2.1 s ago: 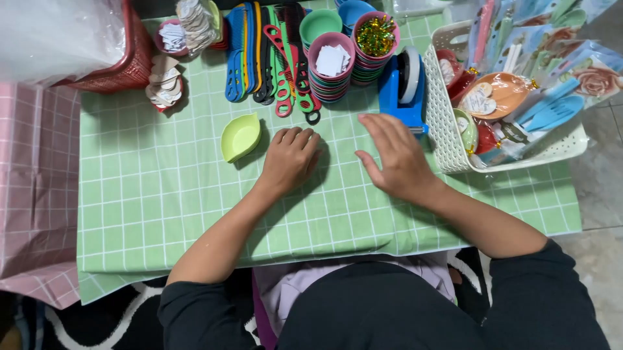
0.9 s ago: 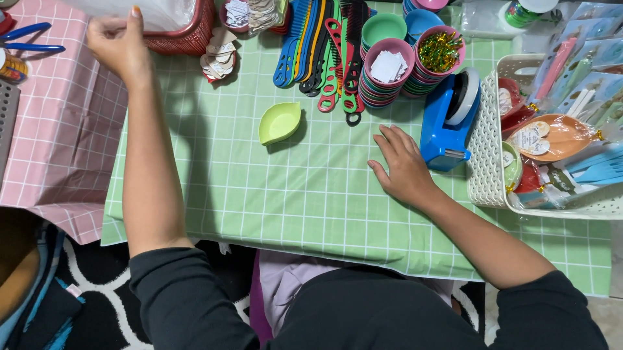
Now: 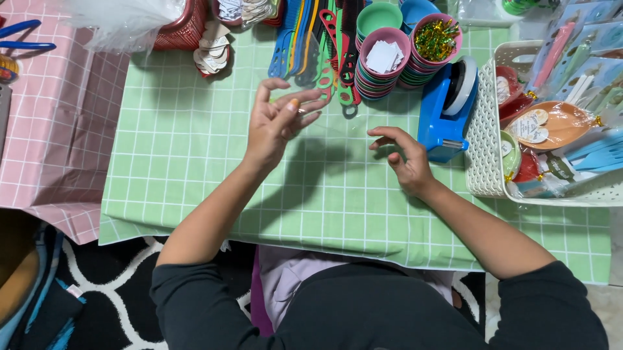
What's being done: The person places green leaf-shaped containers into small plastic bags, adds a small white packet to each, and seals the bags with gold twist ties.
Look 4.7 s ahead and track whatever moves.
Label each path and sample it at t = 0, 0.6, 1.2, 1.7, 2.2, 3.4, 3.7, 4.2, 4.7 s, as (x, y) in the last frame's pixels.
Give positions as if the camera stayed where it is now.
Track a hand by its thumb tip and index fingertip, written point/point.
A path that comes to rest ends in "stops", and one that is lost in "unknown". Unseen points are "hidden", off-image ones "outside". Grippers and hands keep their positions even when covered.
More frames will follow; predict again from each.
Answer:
yellow-green leaf-shaped dish: (278, 115) (278, 115) (278, 115) (278, 115) (278, 115) (298, 85) (345, 113) (346, 119) (353, 135)
small clear plastic bag: (310, 83) (356, 125) (360, 133) (360, 169) (359, 180) (361, 179) (352, 178) (357, 189) (363, 189)
left hand: (294, 103)/(283, 85) (355, 152)/(345, 126) (342, 143)/(338, 118) (350, 151)/(352, 131) (272, 88)/(285, 78) (279, 76)/(278, 52) (329, 111)/(332, 97) (330, 113)/(331, 100) (338, 129)/(348, 114)
right hand: (389, 159)/(373, 131) (383, 138)/(380, 132) (379, 148)/(379, 142) (374, 152)/(368, 157) (375, 146)/(372, 146) (372, 151)/(371, 133) (370, 154)/(375, 146) (371, 151)/(369, 154) (373, 147)/(373, 150)

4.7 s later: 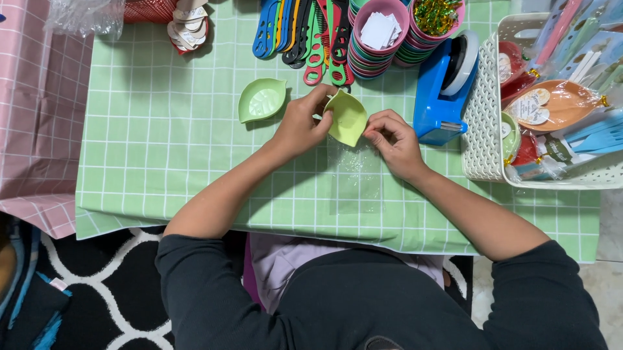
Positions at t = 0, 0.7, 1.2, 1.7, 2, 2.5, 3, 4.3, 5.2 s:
yellow-green leaf-shaped dish: (346, 118) (355, 116) (357, 121) (358, 134) (356, 127) (353, 130) (353, 134) stops
small clear plastic bag: (355, 175) (374, 173) (354, 171) (353, 175) (351, 170) (351, 176) stops
white heart-shaped tag: hidden hidden hidden hidden hidden hidden hidden (341, 107) (352, 132)
left hand: (329, 111)/(339, 95) (344, 116)/(347, 91) (344, 116)/(351, 99) (342, 140)/(353, 105) (341, 134)/(348, 99) (197, 30)/(208, 20) (179, 17)/(190, 6) (336, 103)/(334, 92) (345, 126)/(344, 126)
right hand: (366, 131)/(366, 133) (378, 122)/(379, 124) (379, 125)/(383, 105) (380, 127)/(378, 111) (371, 133)/(372, 103) (368, 136)/(368, 108) (366, 139)/(366, 112) stops

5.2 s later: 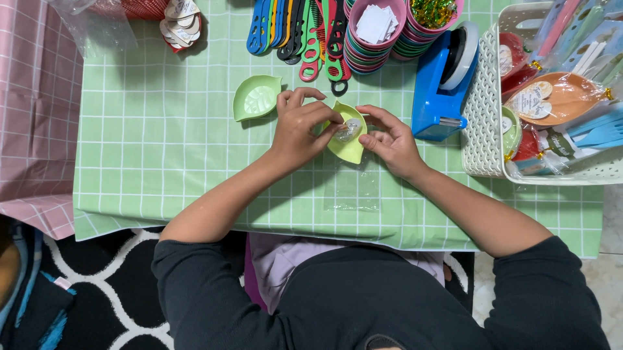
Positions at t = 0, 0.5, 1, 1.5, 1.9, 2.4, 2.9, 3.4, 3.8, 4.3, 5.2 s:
yellow-green leaf-shaped dish: (348, 133) (353, 124) (354, 137) (347, 147) (340, 157) (337, 160) (329, 167) (334, 162) (336, 166) (356, 151) (356, 168)
small clear plastic bag: (351, 175) (346, 172) (340, 169) (339, 164) (339, 163) (336, 161) (331, 159) (335, 156) (337, 158) (356, 147) (357, 163)
white heart-shaped tag: (348, 129) (350, 128) (351, 141) (345, 150) (339, 159) (334, 160) (325, 168) (330, 163) (332, 168) (353, 155) (356, 170)
left hand: (341, 123)/(339, 123) (339, 114)/(331, 81) (341, 127)/(349, 99) (340, 125)/(346, 106) (341, 125)/(339, 121) (339, 121)/(337, 119) (339, 121)/(339, 119) (347, 149)/(345, 107) (346, 156)/(357, 128) (354, 144)/(348, 117) (360, 136)/(362, 130)
right hand: (358, 135)/(358, 106) (364, 131)/(373, 90) (366, 134)/(370, 103) (369, 141)/(364, 108) (359, 146)/(358, 128) (357, 144)/(356, 129) (354, 148)/(351, 141) (360, 136)/(355, 134) (363, 138)/(366, 97) (372, 118)/(355, 121) (369, 126)/(359, 139)

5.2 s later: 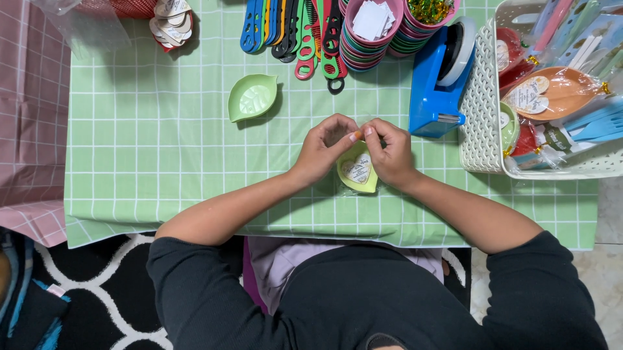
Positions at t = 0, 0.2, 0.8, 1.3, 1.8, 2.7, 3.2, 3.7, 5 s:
yellow-green leaf-shaped dish: (357, 167) (355, 169) (350, 173) (359, 161) (364, 164) (364, 168) (366, 164) (372, 174) (348, 177)
small clear plastic bag: (357, 162) (355, 164) (350, 168) (359, 157) (363, 160) (363, 162) (366, 159) (371, 167) (349, 173)
white heart-shaped tag: (357, 169) (355, 171) (349, 176) (359, 164) (366, 172) hidden hidden hidden (349, 180)
left hand: (361, 135)/(362, 129) (361, 137)/(362, 132) (356, 132)/(350, 121) (352, 136)/(347, 124) (356, 138)/(357, 130) (352, 135)/(355, 130) (365, 147)/(362, 111) (370, 163)/(380, 145) (349, 165)/(357, 164)
right hand: (369, 124)/(359, 138) (369, 131)/(359, 145) (351, 140)/(355, 153) (369, 122)/(357, 133) (368, 129)/(360, 142) (360, 140)/(357, 146) (368, 138)/(354, 150) (360, 147)/(343, 138) (356, 145)/(346, 136)

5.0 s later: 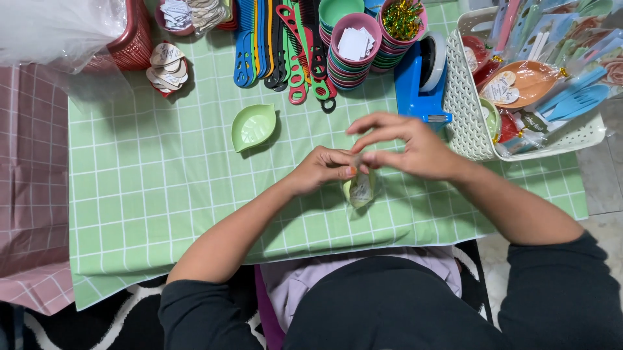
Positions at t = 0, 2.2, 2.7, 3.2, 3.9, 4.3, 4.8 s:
yellow-green leaf-shaped dish: (359, 187) (346, 178) (351, 165) (352, 164) (353, 171) (351, 175) (345, 175)
small clear plastic bag: (359, 183) (347, 174) (350, 163) (351, 163) (353, 168) (351, 172) (345, 171)
white heart-shaped tag: (361, 189) (349, 184) (353, 172) (356, 170) (357, 180) (354, 182) (345, 181)
gold twist tie: hidden hidden (380, 89) (342, 136) (345, 141) (342, 146) (342, 147)
left hand: (359, 174)/(365, 173) (345, 152)/(355, 154) (336, 144)/(344, 139) (339, 140)/(344, 136) (339, 140)/(342, 139) (341, 142)/(340, 131) (341, 145)/(334, 129)

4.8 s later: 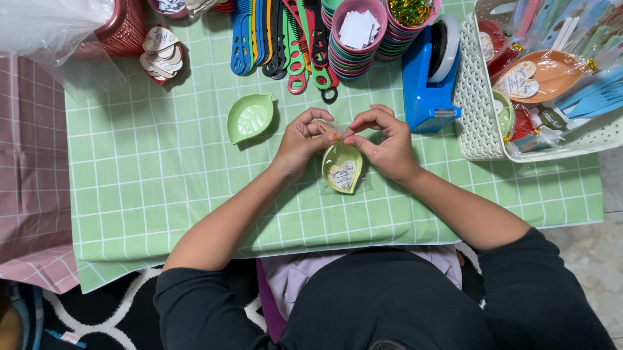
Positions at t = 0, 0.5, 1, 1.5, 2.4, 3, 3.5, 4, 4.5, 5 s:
yellow-green leaf-shaped dish: (342, 167) (334, 170) (333, 163) (330, 152) (329, 145) (599, 59) (559, 55) (521, 77) stops
pale green leaf-shaped dish: (250, 119) (250, 119) (250, 119) (250, 119) (250, 119) (250, 119) (250, 119) (250, 119) (250, 119) (296, 136)
small clear plastic bag: (342, 163) (335, 166) (335, 159) (333, 149) (335, 144) (606, 60) (566, 55) (525, 76) stops
white heart-shaped tag: (342, 174) (332, 176) (329, 169) hidden hidden (580, 60) (542, 61) (502, 83) stops
gold twist tie: (340, 138) (339, 139) (340, 135) (343, 135) (355, 135) outside (602, 50) (580, 56) (558, 63) (558, 63)
left hand: (339, 135)/(333, 118) (343, 136)/(337, 129) (337, 134)/(337, 118) (344, 141)/(351, 143) (360, 155)/(366, 153) (350, 162)/(369, 134) (351, 164)/(350, 132) (352, 163)/(348, 130) (308, 119)/(294, 95) (301, 163)/(291, 106)
right hand: (341, 141)/(351, 127) (339, 140)/(343, 137) (341, 134)/(344, 135) (348, 130)/(351, 128) (358, 123)/(362, 121) outside (612, 47)/(622, 43) (555, 56)/(616, 14) (344, 152)/(336, 119) (346, 145)/(344, 113)

